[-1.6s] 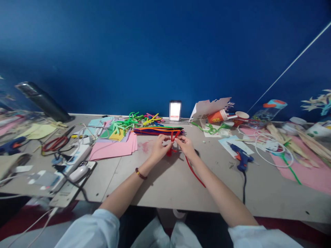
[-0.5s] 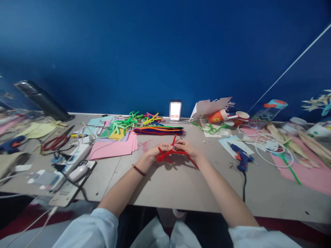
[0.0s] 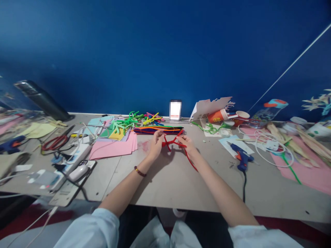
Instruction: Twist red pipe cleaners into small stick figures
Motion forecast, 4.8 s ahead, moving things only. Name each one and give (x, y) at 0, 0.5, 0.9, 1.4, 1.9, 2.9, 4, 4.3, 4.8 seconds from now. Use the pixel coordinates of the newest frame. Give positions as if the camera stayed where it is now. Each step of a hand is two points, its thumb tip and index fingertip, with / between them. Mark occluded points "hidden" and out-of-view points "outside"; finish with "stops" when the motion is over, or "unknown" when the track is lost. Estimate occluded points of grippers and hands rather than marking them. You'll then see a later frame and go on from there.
red pipe cleaner figure: (172, 142) (173, 141) (171, 141) (171, 143) (174, 139) (170, 144) (173, 139) (173, 138) (172, 152)
left hand: (163, 136)/(165, 132) (169, 141)/(172, 142) (172, 141)/(171, 144) (172, 141)/(173, 145) (169, 142)/(173, 139) (174, 143)/(172, 147) (168, 140)/(170, 141) (171, 141)/(172, 142) (174, 148)/(173, 151)
right hand: (177, 136)/(178, 139) (174, 138)/(176, 141) (174, 139)/(174, 141) (174, 139)/(176, 142) (175, 138)/(177, 142) (174, 140)/(173, 141) (173, 139)/(173, 142) (173, 140)/(172, 141) (174, 145)/(174, 147)

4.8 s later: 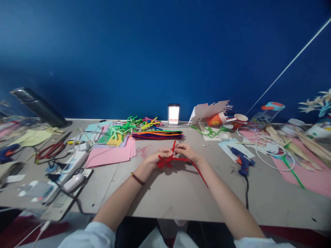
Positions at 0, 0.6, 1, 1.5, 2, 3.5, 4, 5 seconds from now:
red pipe cleaner figure: (171, 158) (171, 149) (172, 147) (170, 147) (171, 147) (171, 151) (172, 144) (171, 153)
left hand: (173, 154)/(173, 157) (162, 142)/(164, 140) (169, 149)/(172, 146) (171, 146)/(170, 150) (168, 144)/(170, 146) (173, 148)/(174, 152) (170, 147)/(171, 147) (168, 145)/(172, 148)
right hand: (174, 151)/(173, 152) (174, 143)/(175, 146) (174, 144)/(174, 146) (174, 144)/(173, 145) (175, 142)/(177, 145) (174, 145)/(175, 148) (172, 144)/(173, 147) (175, 145)/(175, 147)

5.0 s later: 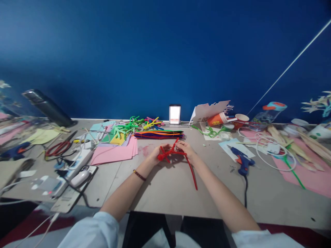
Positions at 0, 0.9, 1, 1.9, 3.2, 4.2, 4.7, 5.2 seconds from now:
red pipe cleaner figure: (172, 152) (172, 143) (172, 144) (173, 144) (172, 144) (171, 145) (170, 157) (170, 149)
left hand: (169, 144)/(172, 147) (170, 146)/(171, 148) (171, 145)/(171, 148) (171, 148)/(170, 146) (172, 149)/(172, 145) (172, 146)/(171, 150) (172, 153)/(170, 155) (159, 137)/(165, 141)
right hand: (175, 144)/(176, 146) (174, 144)/(174, 145) (175, 143)/(174, 144) (176, 141)/(178, 145) (174, 142)/(175, 145) (173, 145)/(172, 144) (173, 149)/(172, 152) (175, 142)/(175, 143)

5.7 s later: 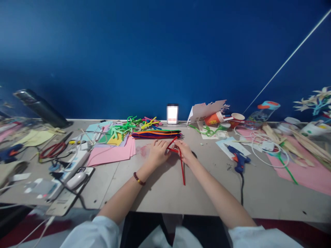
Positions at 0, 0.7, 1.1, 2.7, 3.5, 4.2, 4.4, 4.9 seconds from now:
red pipe cleaner figure: (171, 145) (168, 145) (167, 147) (170, 150) (169, 152) (171, 146) (170, 144) (170, 155)
left hand: (168, 150)/(171, 145) (168, 144)/(167, 150) (168, 145)/(168, 148) (172, 148)/(170, 151) (167, 143)/(169, 147) (168, 146)/(168, 148) (168, 146)/(169, 147) (173, 151)/(171, 156)
right hand: (174, 141)/(175, 143) (172, 143)/(172, 143) (173, 144)/(172, 143) (173, 144)/(172, 144) (174, 143)/(176, 146) (171, 143)/(173, 146) (171, 145)/(171, 145) (174, 148)/(175, 149)

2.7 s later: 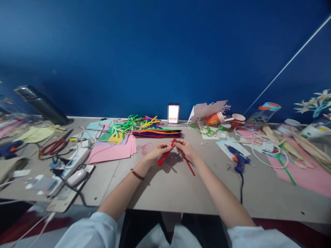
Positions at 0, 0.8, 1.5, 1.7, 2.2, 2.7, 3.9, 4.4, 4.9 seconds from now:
left hand: (172, 147)/(171, 150) (168, 142)/(170, 146) (169, 145)/(169, 147) (169, 145)/(170, 146) (174, 150)/(172, 155) (168, 145)/(168, 147) (173, 146)/(172, 149) (174, 149)/(174, 153) (170, 146)/(171, 148)

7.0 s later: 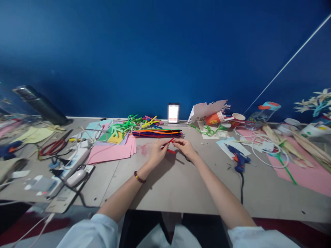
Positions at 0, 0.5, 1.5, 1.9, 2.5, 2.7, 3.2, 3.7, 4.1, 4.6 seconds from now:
red pipe cleaner figure: (171, 143) (170, 146) (171, 144) (169, 150) (170, 156) (171, 148) (172, 143) (170, 147) (170, 151) (170, 147)
left hand: (168, 144)/(171, 142) (171, 146)/(172, 147) (174, 145)/(173, 143) (171, 144)/(171, 149) (173, 149)/(173, 155) (175, 147)/(173, 144) (169, 144)/(170, 144) (172, 144)/(171, 148) (173, 148)/(172, 151) (173, 145)/(172, 146)

